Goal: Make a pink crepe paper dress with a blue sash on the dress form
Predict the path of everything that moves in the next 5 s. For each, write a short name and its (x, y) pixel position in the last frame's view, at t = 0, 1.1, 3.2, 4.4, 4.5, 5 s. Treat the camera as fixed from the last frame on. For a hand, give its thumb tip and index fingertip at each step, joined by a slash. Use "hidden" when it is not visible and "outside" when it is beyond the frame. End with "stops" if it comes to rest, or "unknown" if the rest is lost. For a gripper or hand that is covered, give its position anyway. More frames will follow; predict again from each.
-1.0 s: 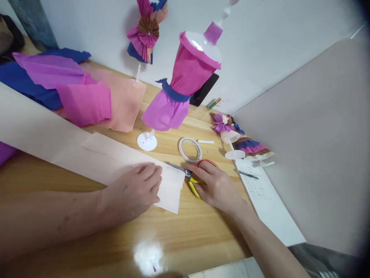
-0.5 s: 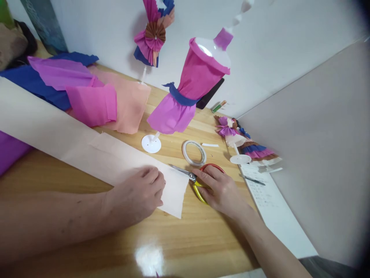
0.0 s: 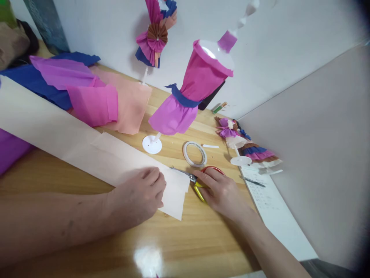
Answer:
scissors with yellow and red handles: (197, 180) (193, 177) (215, 195) (219, 211) stops
long pale pink crepe paper strip: (91, 151) (91, 151) hidden (82, 159) stops
right hand: (203, 183)/(191, 172) (197, 182)/(186, 168) (218, 209)/(201, 196) (226, 230)/(205, 217) (222, 231)/(204, 220) (220, 226)/(207, 218)

